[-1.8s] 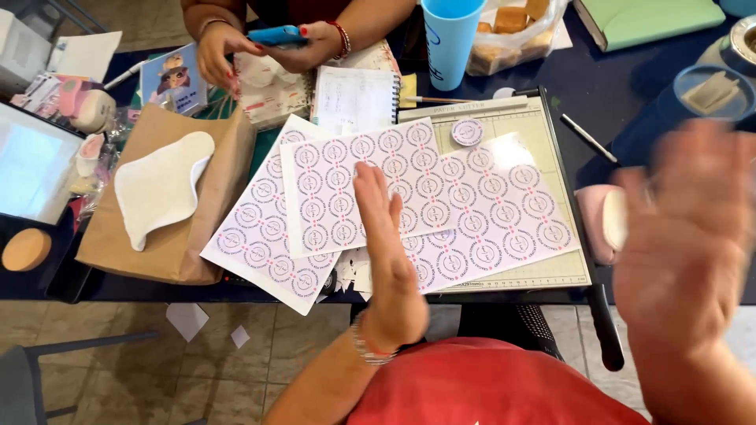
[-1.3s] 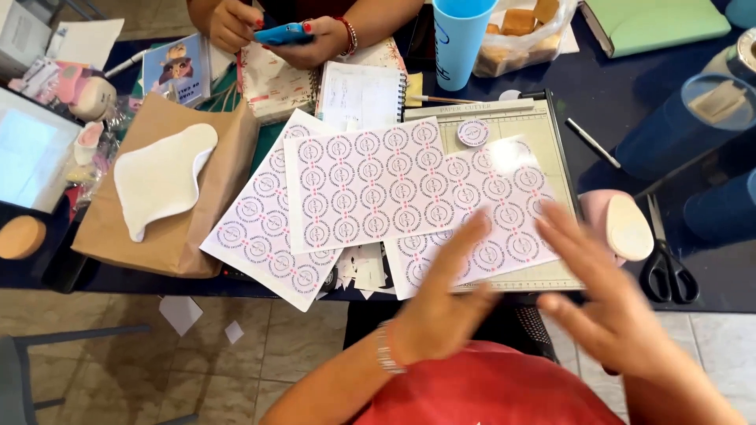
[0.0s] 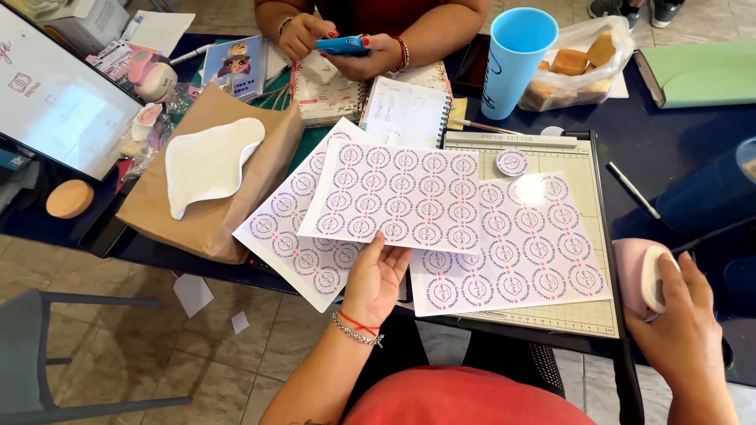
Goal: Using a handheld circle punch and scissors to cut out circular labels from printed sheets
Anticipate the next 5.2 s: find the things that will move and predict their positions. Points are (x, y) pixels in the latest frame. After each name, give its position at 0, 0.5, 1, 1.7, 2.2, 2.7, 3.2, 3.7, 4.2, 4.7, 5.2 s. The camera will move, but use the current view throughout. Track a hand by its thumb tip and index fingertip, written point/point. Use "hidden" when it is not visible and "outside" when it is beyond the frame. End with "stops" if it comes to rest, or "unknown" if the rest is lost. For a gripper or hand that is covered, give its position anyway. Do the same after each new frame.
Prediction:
printed sheet of round labels: (393, 196) (389, 206) (377, 202) (384, 216) (382, 224) (391, 230) (433, 242) (392, 218) (396, 217) (444, 243) (448, 248)
pink and white circle punch: (644, 276) (686, 266) (675, 254) (594, 350) (580, 350) (581, 350) (697, 292) (624, 315) (505, 350) (499, 348) (500, 346)
left hand: (380, 233)/(386, 228) (387, 239)/(383, 218) (375, 258)/(378, 233) (368, 272)/(373, 242) (367, 273)/(375, 245) (374, 276)/(378, 248) (414, 284)/(425, 261) (377, 267)/(389, 240) (365, 269)/(380, 241) (417, 308)/(427, 274) (435, 305)/(446, 274)
right hand: (627, 315)/(665, 258) (661, 288)/(723, 259) (729, 312)/(697, 232) (678, 337)/(582, 319) (630, 361)/(555, 327) (621, 384)/(565, 313) (710, 329)/(709, 277) (653, 353)/(612, 276) (538, 368)/(503, 329) (531, 369)/(495, 329) (531, 368)/(496, 324)

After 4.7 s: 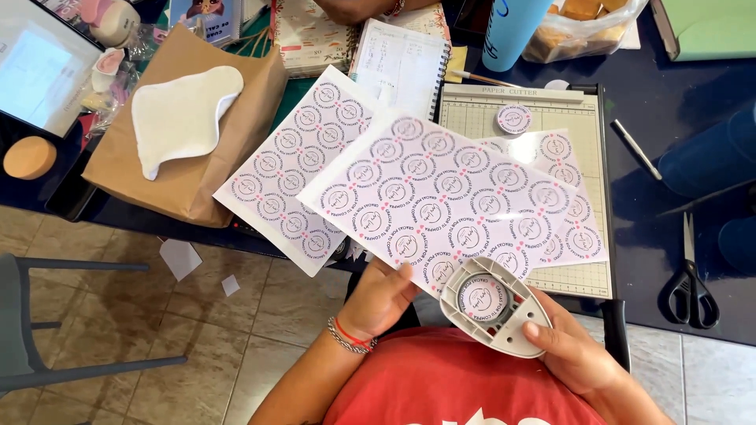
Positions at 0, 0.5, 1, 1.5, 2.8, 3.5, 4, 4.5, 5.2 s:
printed sheet of round labels: (439, 201) (444, 205) (446, 203) (444, 200) (445, 198) (444, 197) (443, 197) (442, 198) (470, 196)
left hand: (411, 268)/(421, 234) (429, 265)/(441, 233) (429, 268)/(440, 233) (431, 268)/(445, 235) (431, 269)/(437, 233) (430, 269)/(439, 234) (431, 270)/(441, 238) (430, 268)/(443, 240) (445, 298)/(446, 225)
right hand: (526, 327)/(490, 288) (526, 326)/(490, 283) (528, 326)/(493, 287) (529, 326)/(495, 286) (525, 324)/(493, 285) (525, 325)/(495, 285) (524, 325)/(495, 289) (523, 323)/(496, 290) (527, 321)/(505, 282)

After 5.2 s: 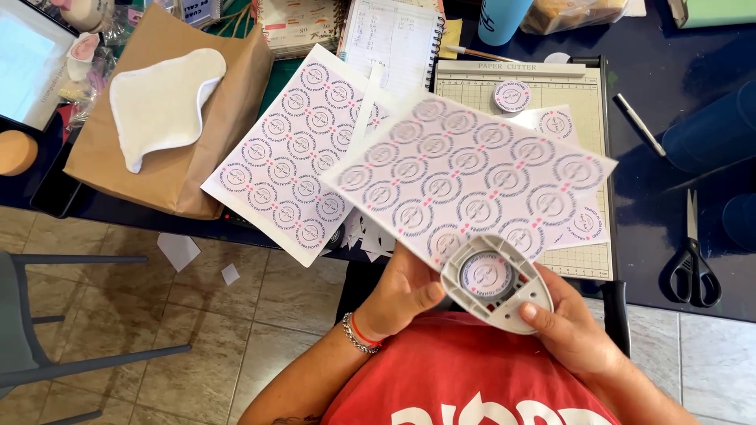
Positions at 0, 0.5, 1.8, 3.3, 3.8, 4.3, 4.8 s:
printed sheet of round labels: (465, 179) (474, 170) (526, 94) (486, 37) outside (498, 35) (493, 37)
pink and white circle punch: (496, 283) (496, 272) (535, 194) (584, 76) (550, 178) (547, 190) (541, 193)
left hand: (440, 287)/(440, 211) (495, 316)/(488, 253) (540, 233)/(517, 188) (411, 30)/(394, 8) (382, 41)/outside (368, 65)/(354, 30) (359, 60)/(350, 29)
right hand: (525, 307)/(503, 266) (523, 295)/(505, 262) (541, 227)/(549, 215) (593, 114)/(630, 40) (582, 206)/(558, 165) (571, 214)/(558, 181) (570, 218)/(557, 182)

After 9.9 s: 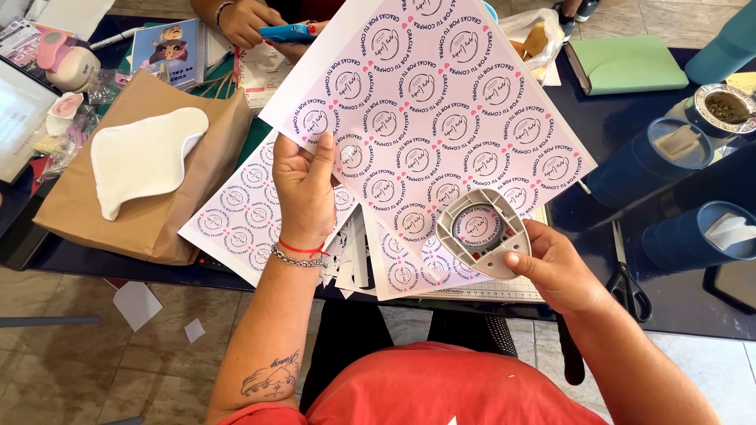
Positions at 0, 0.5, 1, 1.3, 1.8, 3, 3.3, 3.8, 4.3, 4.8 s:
printed sheet of round labels: (426, 117) (426, 117) (426, 117) (425, 117) (424, 117) (426, 111) (447, 91) (449, 34) (473, 35) (403, 140)
pink and white circle punch: (483, 234) (483, 234) (482, 234) (482, 234) (482, 234) (480, 227) (475, 201) (474, 155) (482, 148) (473, 150)
left hand: (322, 135)/(309, 110) (319, 133)/(310, 112) (320, 135)/(310, 112) (320, 133)/(310, 111) (319, 135)/(309, 114) (302, 144)/(317, 116) (473, 255)/(459, 188) (483, 194)/(471, 164) (460, 172)/(442, 114) (389, 142)/(372, 118)
right hand: (503, 257)/(497, 230) (502, 257)/(496, 230) (503, 258)/(497, 231) (503, 256)/(496, 230) (503, 257)/(497, 231) (495, 251)/(494, 219) (488, 228)/(491, 194) (482, 183)/(485, 164) (496, 173)/(508, 146) (489, 181)/(513, 128)

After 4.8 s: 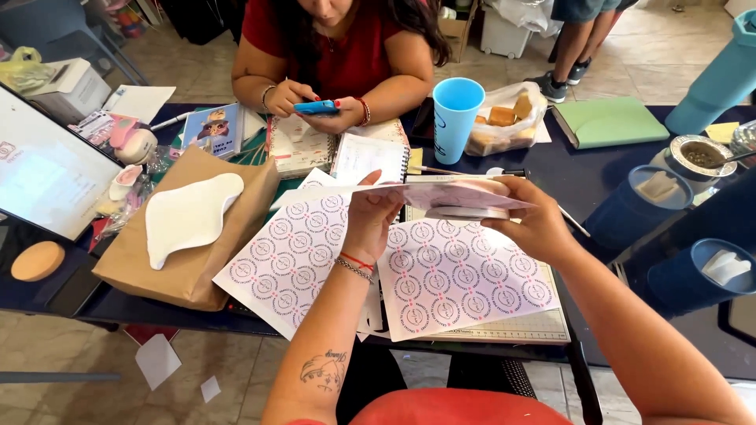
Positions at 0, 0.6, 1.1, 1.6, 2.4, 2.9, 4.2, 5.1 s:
printed sheet of round labels: (408, 192) (388, 139) (415, 146) (414, 147) stops
pink and white circle punch: (467, 198) (482, 217) (483, 229) stops
left hand: (396, 195)/(381, 175) (369, 183)/(359, 171) (379, 196)/(376, 187) (376, 202)/(372, 195) stops
right hand: (483, 224)/(499, 179) (496, 235)/(507, 192) (502, 241)/(497, 224) (507, 241)/(500, 223) (505, 242)/(500, 225) (506, 241)/(501, 224) (502, 244)/(497, 227) (500, 242)/(497, 223)

